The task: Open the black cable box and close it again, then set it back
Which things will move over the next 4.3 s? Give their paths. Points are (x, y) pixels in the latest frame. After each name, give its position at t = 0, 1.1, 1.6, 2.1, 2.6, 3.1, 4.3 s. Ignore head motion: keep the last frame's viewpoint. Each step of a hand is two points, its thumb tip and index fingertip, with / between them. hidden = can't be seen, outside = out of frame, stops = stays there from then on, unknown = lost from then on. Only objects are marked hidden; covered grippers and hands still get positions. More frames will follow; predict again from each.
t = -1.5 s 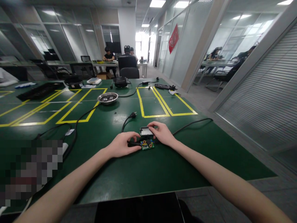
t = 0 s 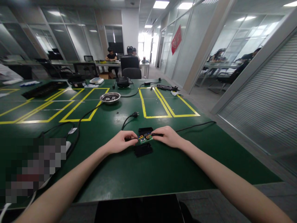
left hand: (139, 143)/(137, 143) (138, 142)/(134, 132) (135, 143)/(135, 128) (133, 145)/(134, 128) (134, 145)/(135, 129) (131, 136)/(133, 129) (133, 143)/(125, 145)
right hand: (150, 138)/(148, 137) (142, 143)/(143, 129) (144, 140)/(144, 127) (146, 142)/(144, 130) (147, 143)/(145, 129) (151, 136)/(150, 132) (155, 140)/(158, 142)

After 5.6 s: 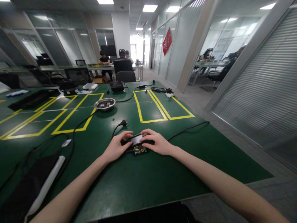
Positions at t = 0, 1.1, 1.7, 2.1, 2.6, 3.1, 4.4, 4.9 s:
black cable box with power cord: (139, 149) (140, 149) (141, 148) (141, 149) (142, 150) (143, 151) (144, 144) (157, 121)
black cable box lid: (136, 139) (140, 147) (141, 147) (140, 147) (141, 148) (143, 149) (144, 142) (157, 120)
left hand: (131, 142)/(133, 133) (136, 144)/(135, 142) (135, 147)/(135, 147) (125, 150)/(121, 139) (117, 146)/(107, 134) (144, 157)/(137, 152) (143, 150)/(143, 137) (143, 151)/(147, 138)
right hand: (143, 146)/(140, 143) (145, 151)/(144, 149) (144, 152)/(139, 144) (144, 153)/(142, 148) (145, 152)/(142, 148) (146, 155)/(142, 149) (146, 149)/(143, 141) (158, 124)/(156, 117)

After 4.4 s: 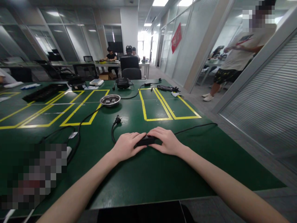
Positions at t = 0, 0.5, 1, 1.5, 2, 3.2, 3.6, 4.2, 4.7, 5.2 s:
black cable box with power cord: (147, 141) (161, 119) (187, 114) (189, 115) (188, 118) (188, 118) (152, 139) (148, 145) (147, 145) (144, 146)
black cable box lid: (147, 140) (161, 118) (187, 113) (189, 114) (191, 113) (191, 116) (183, 120) (165, 127) (144, 135) (144, 135)
left hand: (146, 147)/(146, 135) (145, 148)/(151, 136) (146, 151)/(151, 145) (147, 152)/(152, 146) (147, 152)/(152, 146) (147, 152)/(151, 145) (147, 149)/(149, 139) (146, 158)/(149, 136) (145, 154)/(146, 135) (143, 152)/(145, 140)
right hand: (148, 146)/(146, 138) (162, 123)/(161, 116) (185, 116)/(188, 112) (186, 117)/(189, 113) (195, 114)/(193, 115) (183, 118)/(186, 117) (151, 142)/(148, 137) (154, 146)/(148, 139) (153, 142)/(157, 143) (150, 144)/(153, 144)

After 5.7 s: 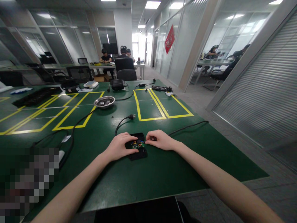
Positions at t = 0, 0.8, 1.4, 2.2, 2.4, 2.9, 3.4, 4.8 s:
left hand: (137, 151)/(138, 140) (139, 155)/(140, 140) (141, 153)/(139, 138) (141, 157)/(140, 139) (141, 157)/(139, 139) (140, 154)/(139, 139) (140, 151)/(137, 138) (128, 150)/(125, 152)
right hand: (145, 143)/(147, 143) (144, 143)/(147, 142) (144, 143)/(148, 143) (144, 143)/(148, 143) (145, 143)/(148, 143) (144, 141)/(147, 141) (144, 141)/(147, 141) (143, 149)/(148, 147)

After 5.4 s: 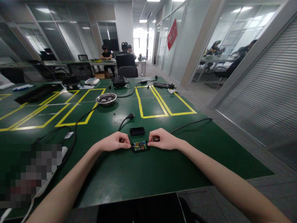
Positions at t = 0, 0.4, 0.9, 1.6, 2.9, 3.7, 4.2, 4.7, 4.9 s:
black cable box with power cord: (140, 146) (140, 146) (141, 144) (138, 141) (139, 143) (139, 142) (139, 142) (139, 140) (140, 138)
black cable box lid: (137, 131) (137, 131) (137, 131) (137, 131) (139, 133) (139, 139) (139, 140) (139, 138) (140, 137)
left hand: (132, 148)/(127, 150) (133, 148)/(127, 150) (135, 147)/(129, 149) (133, 142)/(127, 145) (135, 149)/(137, 130) (135, 149)/(134, 140) (136, 148)/(135, 141) (138, 143)/(137, 139) (139, 142)/(139, 137)
right hand: (147, 146)/(152, 145) (148, 144)/(154, 145) (148, 138)/(153, 142) (145, 138)/(149, 141) (146, 136)/(141, 129) (146, 144)/(143, 140) (147, 147)/(142, 141) (144, 143)/(140, 137) (144, 142)/(141, 136)

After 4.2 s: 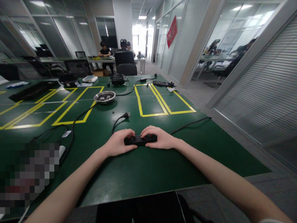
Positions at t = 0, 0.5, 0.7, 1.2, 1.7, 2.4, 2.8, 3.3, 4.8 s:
black cable box with power cord: (139, 141) (138, 139) (139, 137) (138, 136) (140, 137) (139, 137) (154, 117) (186, 109) (184, 109)
black cable box lid: (139, 139) (139, 137) (139, 135) (138, 135) (140, 135) (139, 135) (154, 116) (186, 108) (184, 108)
left hand: (136, 146)/(134, 139) (138, 142)/(136, 138) (138, 140)/(138, 135) (139, 138)/(136, 136) (139, 141)/(136, 138) (141, 139)/(138, 139) (134, 135)/(140, 128) (138, 140)/(144, 133) (140, 144)/(146, 134)
right hand: (146, 145)/(142, 140) (143, 142)/(139, 135) (143, 141)/(140, 135) (145, 139)/(138, 135) (143, 140)/(141, 136) (143, 144)/(134, 135) (154, 121)/(151, 112) (182, 111)/(185, 106) (184, 110)/(187, 107)

